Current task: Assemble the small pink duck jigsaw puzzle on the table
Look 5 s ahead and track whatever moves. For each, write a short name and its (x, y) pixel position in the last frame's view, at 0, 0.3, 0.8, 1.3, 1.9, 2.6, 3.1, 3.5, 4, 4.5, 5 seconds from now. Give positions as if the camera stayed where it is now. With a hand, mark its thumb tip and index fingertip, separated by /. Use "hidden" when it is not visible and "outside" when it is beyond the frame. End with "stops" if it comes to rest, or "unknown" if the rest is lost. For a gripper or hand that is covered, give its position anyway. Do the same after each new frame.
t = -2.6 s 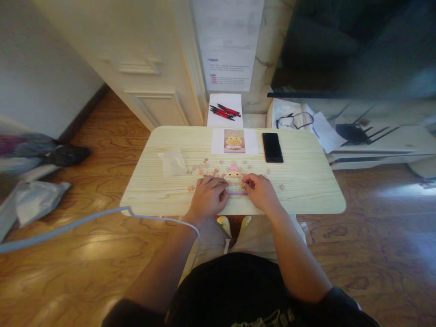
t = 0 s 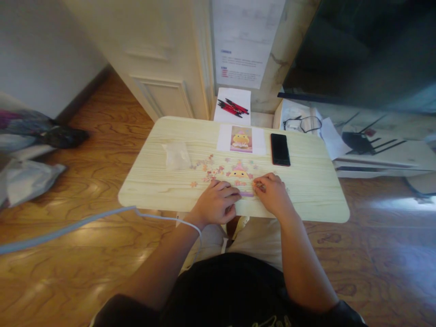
small pink jigsaw piece: hidden hidden hidden (204, 176) (205, 179) (249, 184) (246, 186) (247, 186) (248, 185) (239, 185) (235, 187)
left hand: (234, 207)/(243, 201) (234, 208)/(238, 203) (234, 211)/(233, 208) (236, 212)/(235, 209) (235, 213)/(234, 209) (234, 210)/(237, 205) (233, 212)/(239, 208) (233, 212)/(238, 209) (233, 216)/(235, 213) stops
right hand: (257, 186)/(254, 183) (251, 182)/(248, 178) (209, 178)/(206, 178) (207, 179)/(206, 178) (207, 178)/(205, 179) (252, 185)/(247, 183) (250, 187)/(245, 186) (251, 187)/(245, 187) (253, 186)/(247, 185) (245, 186)/(240, 184) (240, 187)/(233, 188)

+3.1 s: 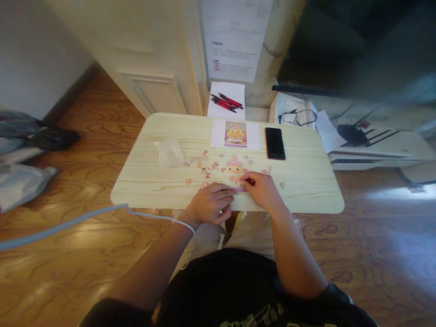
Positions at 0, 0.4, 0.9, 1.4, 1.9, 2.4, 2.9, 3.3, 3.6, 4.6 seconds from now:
small pink jigsaw piece: (241, 182) (242, 182) (243, 180) (234, 180) (229, 183) (232, 182) (232, 182) (230, 181) (229, 181) (239, 179)
right hand: (244, 182)/(239, 182) (246, 182)/(240, 182) (248, 181)/(242, 180) (240, 181)/(235, 180) (234, 182)/(228, 184) (238, 181)/(231, 181) (235, 183)/(232, 182) (235, 180)/(230, 181) (233, 181)/(229, 182) (245, 180)/(238, 181)

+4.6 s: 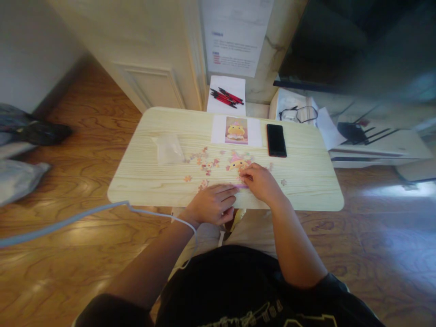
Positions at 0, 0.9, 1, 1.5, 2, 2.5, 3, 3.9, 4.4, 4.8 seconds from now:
small pale pink jigsaw piece: hidden hidden hidden hidden hidden (202, 151) (202, 150) (243, 172) (248, 177) (247, 177)
left hand: (231, 208)/(236, 203) (231, 209)/(240, 203) (231, 209)/(240, 203) (234, 206)/(236, 200) (215, 199)/(217, 192) (209, 194)/(213, 188) (205, 189)/(211, 185) (228, 200)/(234, 196) (233, 199)/(240, 189) (234, 197)/(237, 185)
right hand: (246, 177)/(239, 178) (243, 180)/(238, 181) (244, 178)/(238, 178) (242, 175)/(235, 172) (218, 169)/(207, 167) (223, 172)/(214, 168) (213, 151)/(204, 149) (246, 173)/(242, 171) (253, 178)/(248, 177) (252, 178)/(245, 178)

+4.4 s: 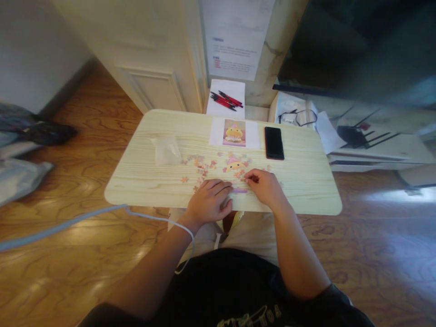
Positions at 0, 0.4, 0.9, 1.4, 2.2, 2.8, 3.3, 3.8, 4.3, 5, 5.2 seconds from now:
small pink patterned jigsaw piece: hidden hidden hidden hidden hidden hidden hidden (257, 177) (257, 178) (256, 175) (247, 177)
left hand: (230, 202)/(236, 191) (230, 199)/(234, 187) (230, 198)/(233, 187) (229, 198)/(232, 187) (230, 200)/(236, 186) (233, 201)/(238, 185) (233, 200)/(238, 186) (232, 200)/(235, 184) (231, 199)/(234, 187) (229, 199)/(233, 187) (225, 192)/(228, 184)
right hand: (250, 180)/(245, 180) (249, 180)/(242, 180) (240, 176)/(241, 176) (244, 177)/(242, 177) (247, 182)/(244, 183) (262, 183)/(259, 178) (267, 182)/(263, 179) (259, 180)/(256, 178) (260, 181)/(257, 180) (260, 178)/(255, 175) (250, 181)/(245, 178)

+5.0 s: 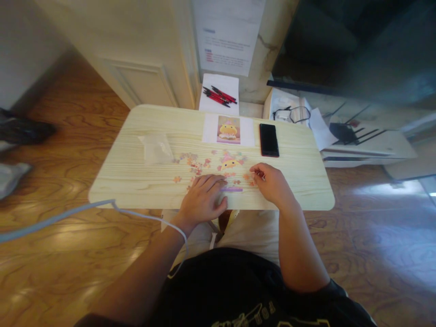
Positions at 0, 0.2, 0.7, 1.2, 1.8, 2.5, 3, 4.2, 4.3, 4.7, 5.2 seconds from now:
small pink patterned jigsaw piece: (251, 173) (242, 175) (239, 174) (240, 175) (241, 176) hidden hidden hidden hidden hidden hidden
left hand: (224, 198)/(228, 185) (220, 191)/(223, 183) (226, 202)/(232, 194) (227, 203)/(234, 190) (229, 203)/(234, 185) (228, 186)/(231, 171) (225, 183)/(226, 168) (227, 173)/(227, 158) (230, 178)/(231, 163) (251, 201)/(255, 187) (237, 204)/(242, 197)
right hand: (255, 176)/(250, 173) (244, 179)/(240, 176) (243, 175)/(238, 175) (242, 177)/(240, 175) (242, 176)/(240, 177) (242, 171)/(233, 167) (249, 167)/(239, 165) (266, 161)/(254, 157) (271, 165)/(258, 160) (272, 170)/(265, 165) (260, 167)/(257, 165)

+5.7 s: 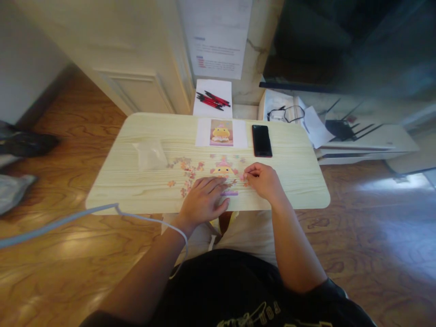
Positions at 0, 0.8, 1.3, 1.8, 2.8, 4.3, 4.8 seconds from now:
small pink and white jigsaw piece: (245, 175) (242, 177) (234, 178) (237, 177) (227, 177) hidden hidden
left hand: (225, 200)/(229, 189) (223, 197)/(225, 188) (218, 190)/(216, 186) (216, 188)/(215, 185) (219, 190)/(219, 188) (221, 198)/(225, 195) (215, 198)/(218, 190)
right hand: (247, 176)/(245, 174) (242, 177)/(243, 175) (235, 178)/(235, 177) (238, 177)/(238, 177) (229, 177)/(228, 176) (270, 183)/(270, 183) (269, 183)/(269, 180)

